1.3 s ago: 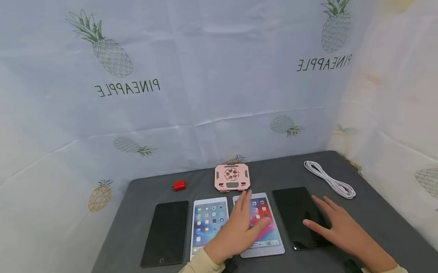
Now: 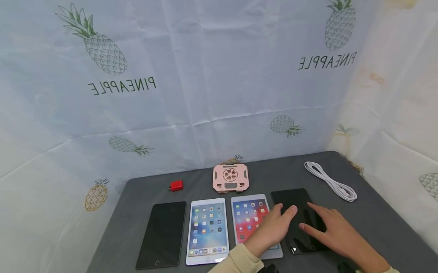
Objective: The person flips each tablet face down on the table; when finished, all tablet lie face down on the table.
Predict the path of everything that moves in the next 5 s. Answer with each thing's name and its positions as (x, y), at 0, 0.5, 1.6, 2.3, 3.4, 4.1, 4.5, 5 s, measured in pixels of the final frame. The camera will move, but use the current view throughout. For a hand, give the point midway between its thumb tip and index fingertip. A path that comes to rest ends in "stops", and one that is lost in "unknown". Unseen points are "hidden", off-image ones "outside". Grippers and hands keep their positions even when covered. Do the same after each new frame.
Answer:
large black tablet with gray back: (300, 219) (300, 219) (288, 215) (282, 211) (280, 213) (284, 214) (290, 215) (296, 214)
left hand: (292, 209) (290, 205) (274, 192) (272, 190) (274, 190) (279, 191) (286, 197) (291, 208)
right hand: (307, 216) (306, 216) (290, 218) (283, 214) (281, 214) (283, 207) (289, 203) (299, 203)

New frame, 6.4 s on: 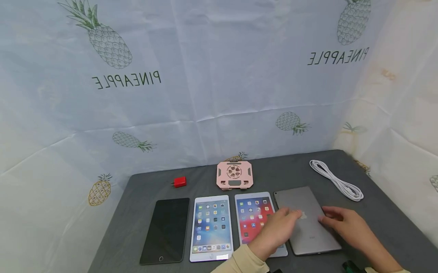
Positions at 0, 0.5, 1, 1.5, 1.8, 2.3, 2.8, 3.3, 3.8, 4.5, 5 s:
left hand: (299, 214) (301, 216) (299, 216) (250, 207) (246, 208) (247, 209) (246, 209) (243, 207) (241, 204) (237, 202) (234, 200)
right hand: (323, 215) (323, 215) (317, 212) (268, 208) (262, 214) (260, 216) (259, 216) (258, 217) (256, 216) (253, 216) (251, 216)

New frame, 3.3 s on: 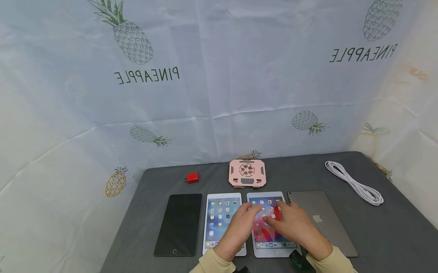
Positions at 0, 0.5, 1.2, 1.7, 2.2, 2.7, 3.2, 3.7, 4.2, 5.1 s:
white and gold tablet with red wallpaper: (272, 223) (271, 223) (269, 221) (267, 220) (265, 220) (261, 218) (257, 217) (255, 217) (256, 217) (258, 217)
left hand: (257, 205) (255, 202) (252, 200) (248, 198) (247, 195) (244, 193) (242, 191) (241, 189) (245, 191) (253, 194)
right hand: (271, 216) (269, 215) (266, 215) (264, 215) (260, 214) (257, 211) (251, 211) (249, 209) (251, 208) (253, 206)

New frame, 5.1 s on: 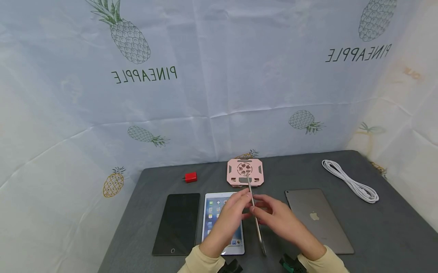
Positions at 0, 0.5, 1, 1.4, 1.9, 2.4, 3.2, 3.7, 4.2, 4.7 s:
white and gold tablet with red wallpaper: (256, 215) (257, 215) (260, 214) (266, 216) (269, 217) (271, 219) stops
left hand: (250, 192) (252, 198) (254, 199) (253, 202) (251, 200) (250, 201) (254, 203) (256, 203) (258, 206) (220, 203)
right hand: (251, 204) (252, 204) (260, 202) (272, 204) (280, 206) (287, 212) (286, 217) (283, 216) (278, 217) (243, 209)

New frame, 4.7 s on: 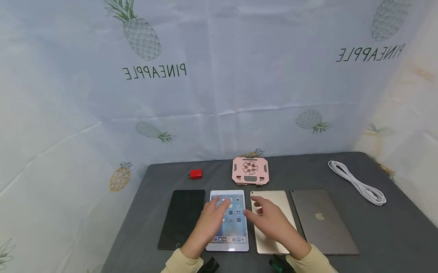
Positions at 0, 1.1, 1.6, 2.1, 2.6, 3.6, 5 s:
white and gold tablet with blue wallpaper: (227, 220) (227, 220) (227, 219) (227, 218) (226, 218) (224, 216) (216, 213)
left hand: (225, 200) (216, 205) (214, 202) (212, 199) (211, 199) (207, 195) (199, 189)
right hand: (248, 207) (234, 216) (235, 215) (235, 214) (234, 215) (231, 215) (213, 209)

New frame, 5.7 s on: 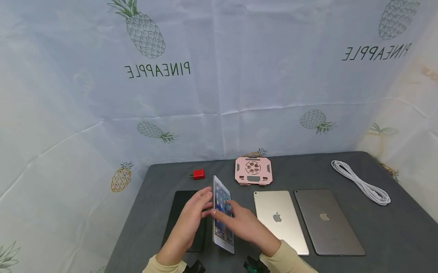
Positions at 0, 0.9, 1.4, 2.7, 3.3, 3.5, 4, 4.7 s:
white and gold tablet with blue wallpaper: (223, 215) (225, 214) (228, 214) (238, 214) (235, 215) (233, 216) (231, 220) (232, 221)
left hand: (210, 192) (214, 194) (217, 194) (228, 208) (218, 203) (214, 203) (216, 203) (218, 206)
right hand: (219, 208) (220, 208) (224, 206) (242, 201) (248, 205) (248, 211) (248, 216) (247, 218)

